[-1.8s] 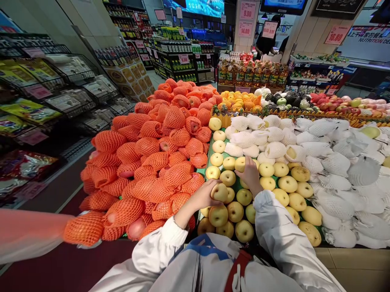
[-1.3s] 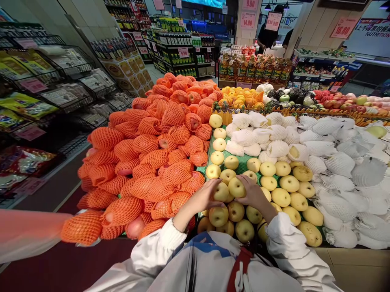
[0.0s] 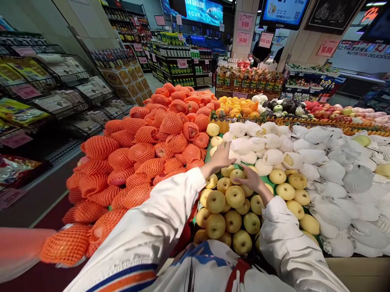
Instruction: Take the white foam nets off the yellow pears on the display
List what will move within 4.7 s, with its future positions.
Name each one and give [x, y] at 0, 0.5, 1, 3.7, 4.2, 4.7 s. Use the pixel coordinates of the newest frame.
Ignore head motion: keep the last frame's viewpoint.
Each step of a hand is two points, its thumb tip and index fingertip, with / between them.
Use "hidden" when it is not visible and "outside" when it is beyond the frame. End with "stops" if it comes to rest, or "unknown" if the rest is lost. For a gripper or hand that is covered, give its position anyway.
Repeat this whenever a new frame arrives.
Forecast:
yellow pear: [236, 147] [239, 142] [244, 163] hidden hidden hidden
white foam net: [236, 147] [239, 142] [244, 163] hidden hidden hidden
yellow pear: hidden hidden hidden [235, 156] [233, 153] [259, 208]
white foam net: hidden hidden hidden [234, 156] [233, 153] [260, 208]
left hand: [235, 161]/[232, 144] [244, 150]/[236, 136] [244, 155]/[237, 159] [233, 164]/[233, 150] [236, 162]/[228, 146] [259, 215]/[267, 195]
right hand: [233, 180]/[237, 164] [259, 162]/[259, 158] unknown

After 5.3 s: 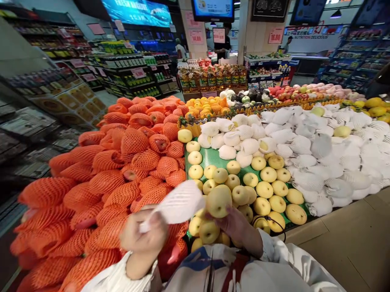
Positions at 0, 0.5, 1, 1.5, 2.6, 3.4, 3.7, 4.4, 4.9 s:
yellow pear: [219, 201] [216, 155] [209, 156] [203, 157] [207, 158] stops
white foam net: [178, 204] [94, 212] [114, 209] [112, 209] [111, 216] stops
yellow pear: hidden hidden hidden [224, 151] [224, 139] [196, 179] [195, 169] [209, 151] [223, 155]
white foam net: hidden hidden hidden [224, 151] [225, 138] [237, 148] [239, 153] [235, 164] [261, 193]
yellow pear: hidden hidden hidden hidden [219, 153] [219, 153] [219, 153] [224, 148] [267, 162]
white foam net: hidden hidden hidden hidden [219, 153] [219, 153] [219, 153] [224, 148] [267, 162]
left hand: [149, 210]/[153, 218] [94, 221]/[81, 221] [126, 210]/[122, 211] [129, 210]/[126, 213] [178, 191]/[175, 183] [184, 178]/[200, 170] [182, 162]/[195, 164] [210, 143]/[207, 147] [225, 151]/[221, 153]
right hand: [225, 206]/[217, 204] [211, 162]/[216, 149] unknown

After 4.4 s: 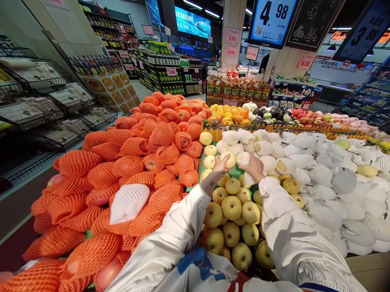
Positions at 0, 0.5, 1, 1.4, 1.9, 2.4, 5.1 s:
yellow pear: [228, 160] [239, 167] stops
white foam net: [250, 178] [282, 219] [285, 232] [275, 227] [258, 213] [256, 220] [220, 177]
yellow pear: [244, 160] [302, 191] [309, 206] [292, 199] [259, 182] [250, 181] [242, 148]
white foam net: [244, 160] [302, 191] [309, 206] [292, 199] [259, 182] [250, 181] hidden
left hand: [232, 153]/[226, 155] [242, 163]/[239, 164] [238, 171]/[240, 164] [258, 169]/[257, 167] [254, 170]/[254, 176] [244, 171]/[243, 169] [229, 153]/[224, 141]
right hand: [240, 165]/[248, 156] [290, 196]/[312, 187] [297, 210]/[319, 204] [280, 204]/[300, 192] [273, 197]/[272, 197] [257, 192]/[260, 179] [246, 144]/[242, 148]

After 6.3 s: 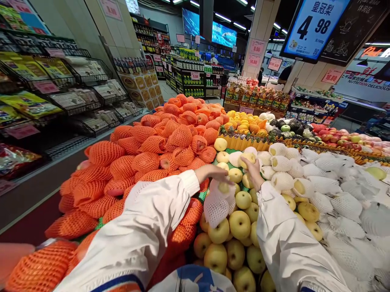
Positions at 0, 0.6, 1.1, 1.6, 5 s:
white foam net: [215, 208] [217, 209] [213, 215] [210, 218] [206, 220]
yellow pear: [247, 161] [250, 155] [234, 151] stops
white foam net: [224, 190] [226, 190] [218, 195] [213, 200] [209, 197]
pear in white foam net: [235, 159] [237, 159] [228, 171] [226, 178] [217, 161]
left hand: [231, 184]/[226, 177] [237, 168]/[233, 156] [230, 181]/[222, 170] [227, 186]/[221, 174] [223, 161]/[217, 155]
right hand: [242, 157]/[250, 157] [249, 151]/[253, 154] [229, 152]/[237, 145] [234, 159]/[237, 146] [230, 153]/[234, 148]

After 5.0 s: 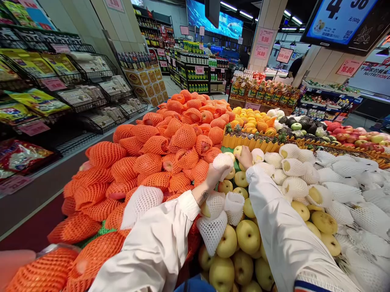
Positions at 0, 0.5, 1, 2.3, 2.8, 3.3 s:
white foam net: [211, 232] [212, 231] [213, 233] [214, 262] [206, 249] outside
white foam net: [215, 205] [215, 205] [215, 206] hidden hidden [199, 259]
pear in white foam net: [223, 165] [225, 164] [224, 161] [207, 211] stops
yellow pear: [257, 156] [257, 156] [260, 156] [285, 269] outside [289, 235]
white foam net: [257, 156] [257, 156] [260, 156] [268, 252] [244, 204] [204, 266]
left hand: [230, 165]/[223, 158] [231, 165]/[224, 159] [233, 162]/[226, 156] [272, 238]/[253, 246] [244, 199]/[237, 195] [197, 272]/[204, 242]
right hand: [237, 155]/[241, 149] [240, 152]/[244, 151] [257, 153]/[258, 157] [300, 281]/[279, 255] outside/[289, 283] [305, 226]/[285, 221]

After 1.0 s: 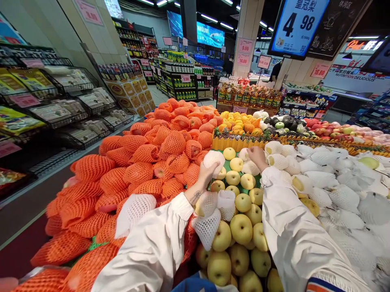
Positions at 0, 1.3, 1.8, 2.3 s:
white foam net: [207, 228] [205, 245] [201, 243] [196, 285]
white foam net: [207, 204] hidden hidden [195, 254]
pear in white foam net: [213, 161] [198, 206] stops
yellow pear: [246, 154] [269, 243] [279, 262] [272, 215]
white foam net: [246, 154] [252, 229] [233, 195] [201, 259]
left hand: [221, 161]/[215, 157] [253, 217]/[240, 229] [233, 192]/[227, 190] [194, 266]/[199, 239]
right hand: [244, 152]/[245, 155] [283, 254]/[266, 237] outside/[274, 257] [284, 207]/[269, 206]

